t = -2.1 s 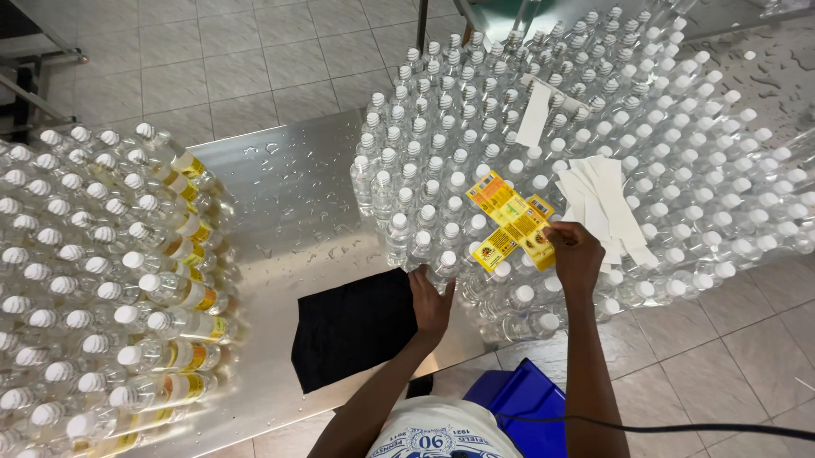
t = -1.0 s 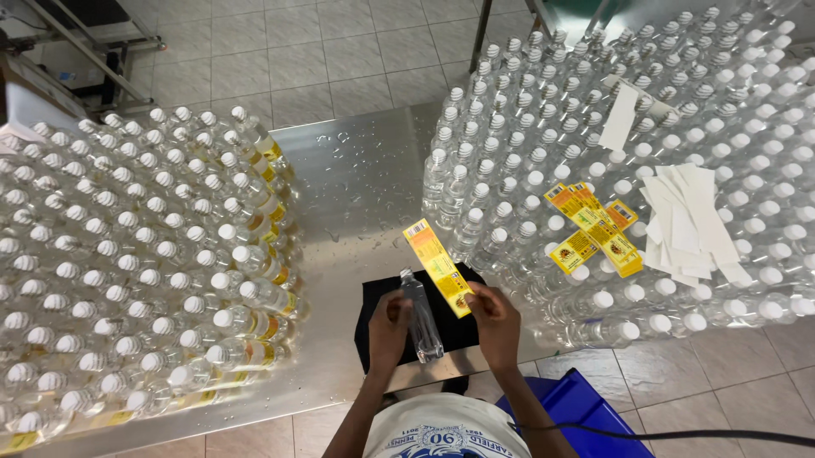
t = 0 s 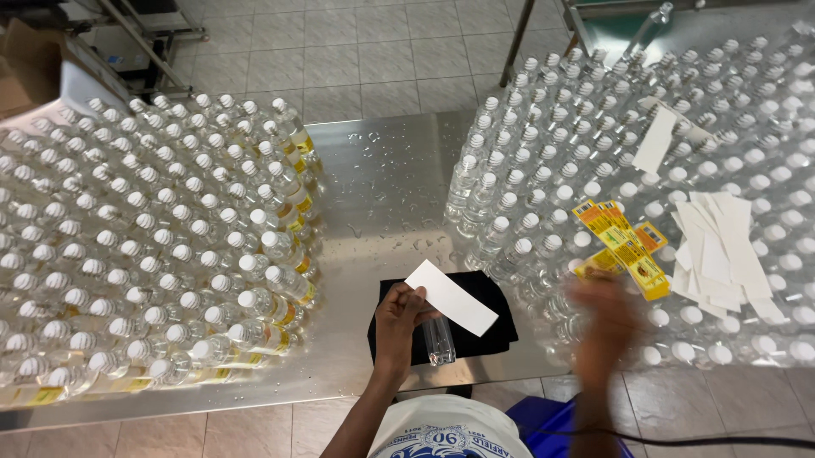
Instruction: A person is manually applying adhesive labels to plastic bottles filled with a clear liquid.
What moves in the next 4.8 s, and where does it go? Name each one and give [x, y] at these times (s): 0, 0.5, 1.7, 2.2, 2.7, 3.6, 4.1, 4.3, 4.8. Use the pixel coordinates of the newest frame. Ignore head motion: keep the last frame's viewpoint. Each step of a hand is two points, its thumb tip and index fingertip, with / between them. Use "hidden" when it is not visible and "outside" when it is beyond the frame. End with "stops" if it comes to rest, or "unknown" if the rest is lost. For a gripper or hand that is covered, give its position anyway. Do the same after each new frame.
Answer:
yellow adhesive label: [452, 298] [461, 301] [465, 303] [476, 305] [481, 311] [461, 294] [462, 314] [458, 313] [453, 315]
left hand: [423, 298]/[425, 303] [427, 294]/[426, 300] [434, 291]/[431, 298] [442, 291]/[441, 300] [456, 294]/[461, 293] [442, 298]/[450, 296] [444, 298]/[449, 294] [445, 299]/[452, 299] [439, 302]/[445, 299]
right hand: [594, 301]/[577, 299] [778, 302]/[764, 300] unknown

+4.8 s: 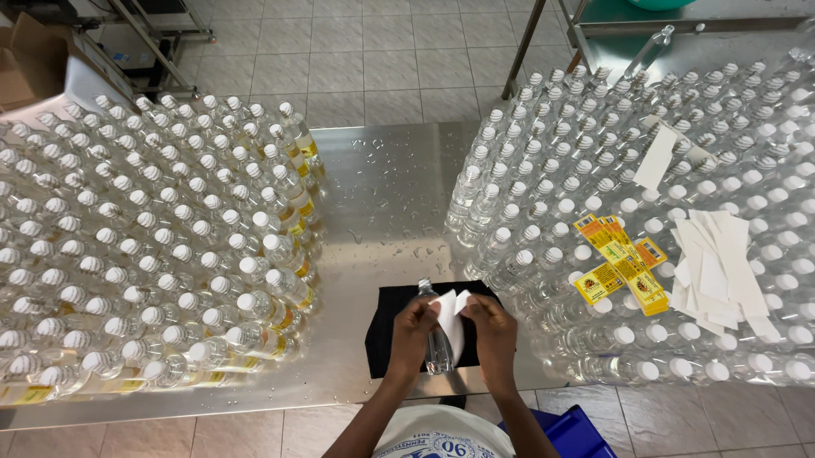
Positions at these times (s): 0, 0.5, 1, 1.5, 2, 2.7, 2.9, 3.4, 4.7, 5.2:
clear plastic bottle with white cap: [436, 332] [436, 332] [436, 332] [436, 332] [436, 332] [436, 332] [436, 332] [436, 332] [436, 332] [440, 316]
yellow adhesive label: [451, 323] [434, 330] [442, 296] [438, 305] [477, 282] [416, 313] [432, 310] [436, 337] [439, 344] [443, 341]
white label backing strip: hidden hidden hidden [430, 305] [372, 315] stops
left hand: [437, 310]/[443, 307] [428, 306]/[432, 290] [440, 320]/[440, 293] [424, 307]/[434, 302] [334, 316]/[334, 316] [407, 320]/[406, 323] [416, 320]/[416, 322] [427, 348]/[420, 353] [431, 354]/[425, 363] [435, 353]/[421, 354]
right hand: [471, 310]/[465, 307] [467, 314]/[461, 298] [446, 313]/[442, 303] [451, 314]/[444, 308] [502, 296]/[498, 286] [468, 343]/[456, 339] [489, 328]/[488, 305] [451, 345]/[457, 342] [451, 351]/[459, 350] [440, 360]/[459, 343]

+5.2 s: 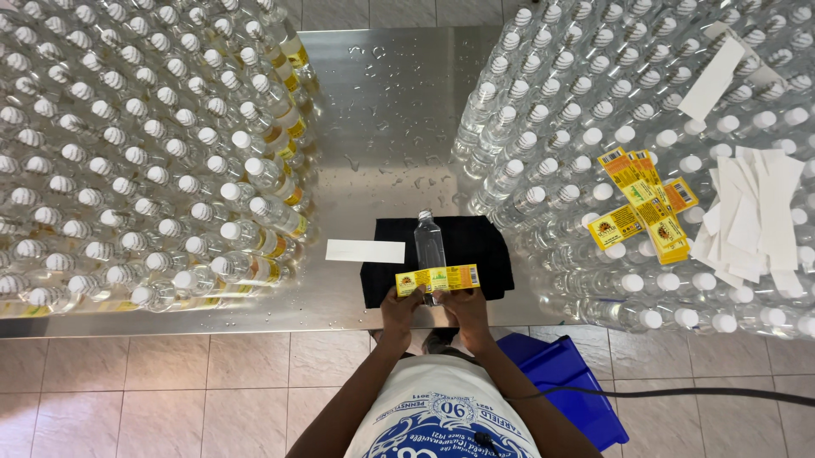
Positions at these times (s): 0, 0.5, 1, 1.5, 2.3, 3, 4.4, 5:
clear plastic bottle with white cap: [432, 258] [414, 228] [333, 262] [280, 311] [210, 316] [202, 317] stops
yellow adhesive label: [437, 280] [442, 258] [377, 262] [312, 319] [227, 313] stops
white label backing strip: [365, 251] [365, 251] [365, 251] [365, 251] [375, 252] [769, 197] [769, 197] hidden
clear plastic bottle with white cap: hidden hidden hidden hidden hidden [524, 209] [521, 216] [477, 238]
yellow adhesive label: hidden hidden hidden hidden hidden hidden [409, 263] [347, 284]
left hand: [429, 289]/[415, 289] [439, 287]/[410, 257] [397, 288]/[374, 256] [326, 323]/[299, 308] [242, 313]/[188, 339] [397, 280]/[373, 261] [404, 266]/[405, 255] [340, 286]/[347, 278]
right hand: [433, 297]/[454, 280] [430, 287]/[464, 253] [380, 309]/[387, 271] [334, 335]/[333, 281] [394, 262]/[399, 267] [779, 224]/outside [502, 228]/[545, 219] [457, 255]/[497, 246]

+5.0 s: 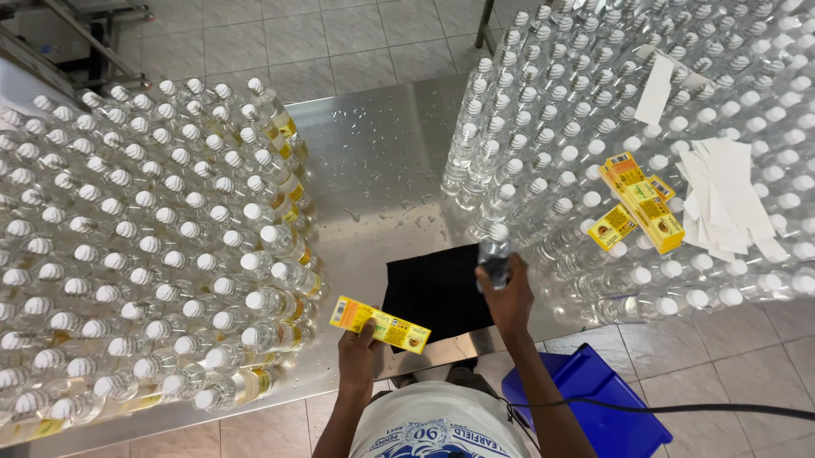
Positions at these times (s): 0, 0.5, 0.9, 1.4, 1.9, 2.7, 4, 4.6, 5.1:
clear plastic bottle with white cap: [494, 258] [449, 285] stops
yellow adhesive label: [381, 326] [421, 322] [462, 318] [524, 276] [525, 277] [514, 279] [492, 283] [479, 297] [501, 249]
white label backing strip: hidden hidden hidden hidden hidden hidden [477, 278] [449, 280] [380, 307]
left hand: [375, 328]/[379, 320] [418, 316]/[412, 302] [463, 310]/[475, 309] [496, 280]/[495, 273] [507, 281]/[508, 273] [506, 284]/[505, 274] [496, 291]/[483, 264] [438, 282]/[443, 278] [352, 313]/[338, 315]
right hand: [480, 277]/[514, 262] [437, 292]/[462, 279] [469, 289]/[465, 278] [529, 275]/[531, 254] [518, 290]/[519, 266] [515, 277]/[514, 271] [497, 283]/[484, 279] [493, 283]/[482, 280] [531, 259]/[520, 256]

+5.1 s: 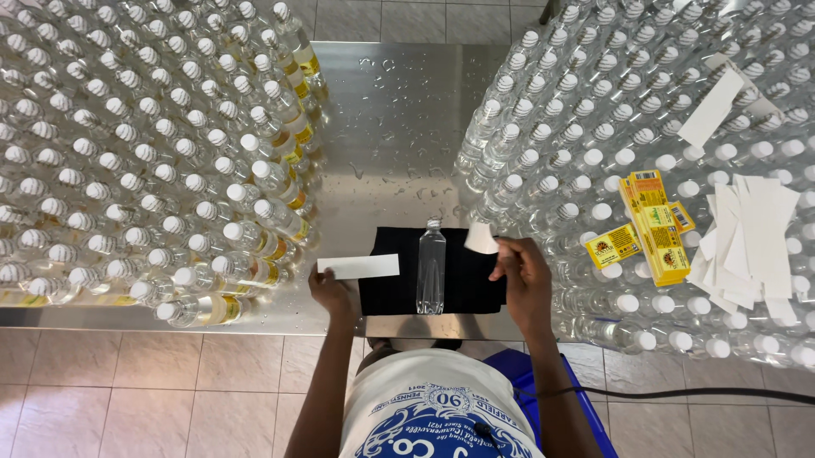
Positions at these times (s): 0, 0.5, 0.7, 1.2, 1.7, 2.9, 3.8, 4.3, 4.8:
clear plastic bottle with white cap: [432, 268] [432, 268] [432, 268] [432, 268] [432, 268] [432, 268] [400, 249] [361, 283] [273, 307]
yellow adhesive label: [481, 238] [420, 278] [429, 283] [445, 268] [432, 288] [433, 286] [431, 269] [383, 300] [284, 315]
left hand: [327, 266]/[314, 265] [403, 276]/[416, 275] [413, 276]/[420, 275] [431, 276]/[428, 280] [422, 289]/[413, 293] [422, 288]/[413, 290] [430, 290]/[418, 266] [407, 319]/[388, 281] [312, 315]/[265, 305]
right hand: [509, 256]/[499, 251] [456, 313]/[438, 311] [469, 320]/[452, 319] [461, 308]/[464, 287] [449, 300]/[453, 302] [445, 298]/[451, 303] [418, 309]/[466, 269] [390, 329]/[389, 277] [377, 274]/[377, 251]

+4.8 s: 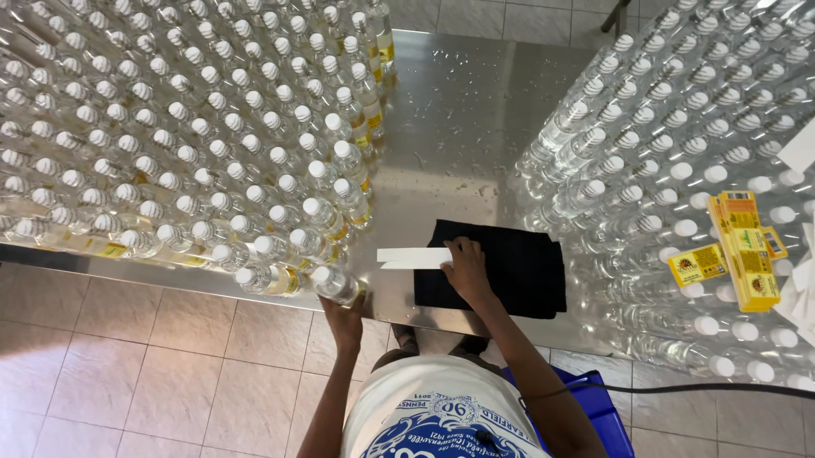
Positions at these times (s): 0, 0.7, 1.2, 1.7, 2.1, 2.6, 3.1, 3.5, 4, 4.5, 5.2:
clear plastic bottle with white cap: [337, 285] [301, 283] hidden hidden hidden [301, 273] stops
yellow adhesive label: [350, 294] hidden hidden hidden hidden [318, 275] stops
white label backing strip: [414, 258] [713, 254] outside outside outside hidden hidden hidden hidden hidden hidden
yellow adhesive label: hidden hidden [750, 253] [791, 236] [504, 256] [418, 264] [449, 263] [457, 285] [520, 300] [536, 279] [519, 292]
clear plastic bottle with white cap: hidden hidden hidden hidden hidden [565, 204] [495, 261] stops
left hand: [371, 298]/[327, 283] [332, 286]/[297, 300] [456, 285]/[434, 276] [491, 287]/[480, 275] [508, 267]/[505, 257] [414, 275]/[418, 265] [441, 268]/[438, 268] [470, 286]/[482, 274] [502, 266]/[502, 261] [523, 266]/[528, 261] [512, 267]/[511, 260]
right hand: [437, 265]/[440, 243] [698, 301]/[696, 305] outside [788, 285]/[798, 283] [563, 276]/[565, 269] [548, 201]/[587, 204] [477, 261]/[508, 271] [496, 264]/[496, 251] [521, 274]/[529, 250] [529, 280]/[538, 258] [531, 273]/[535, 258]

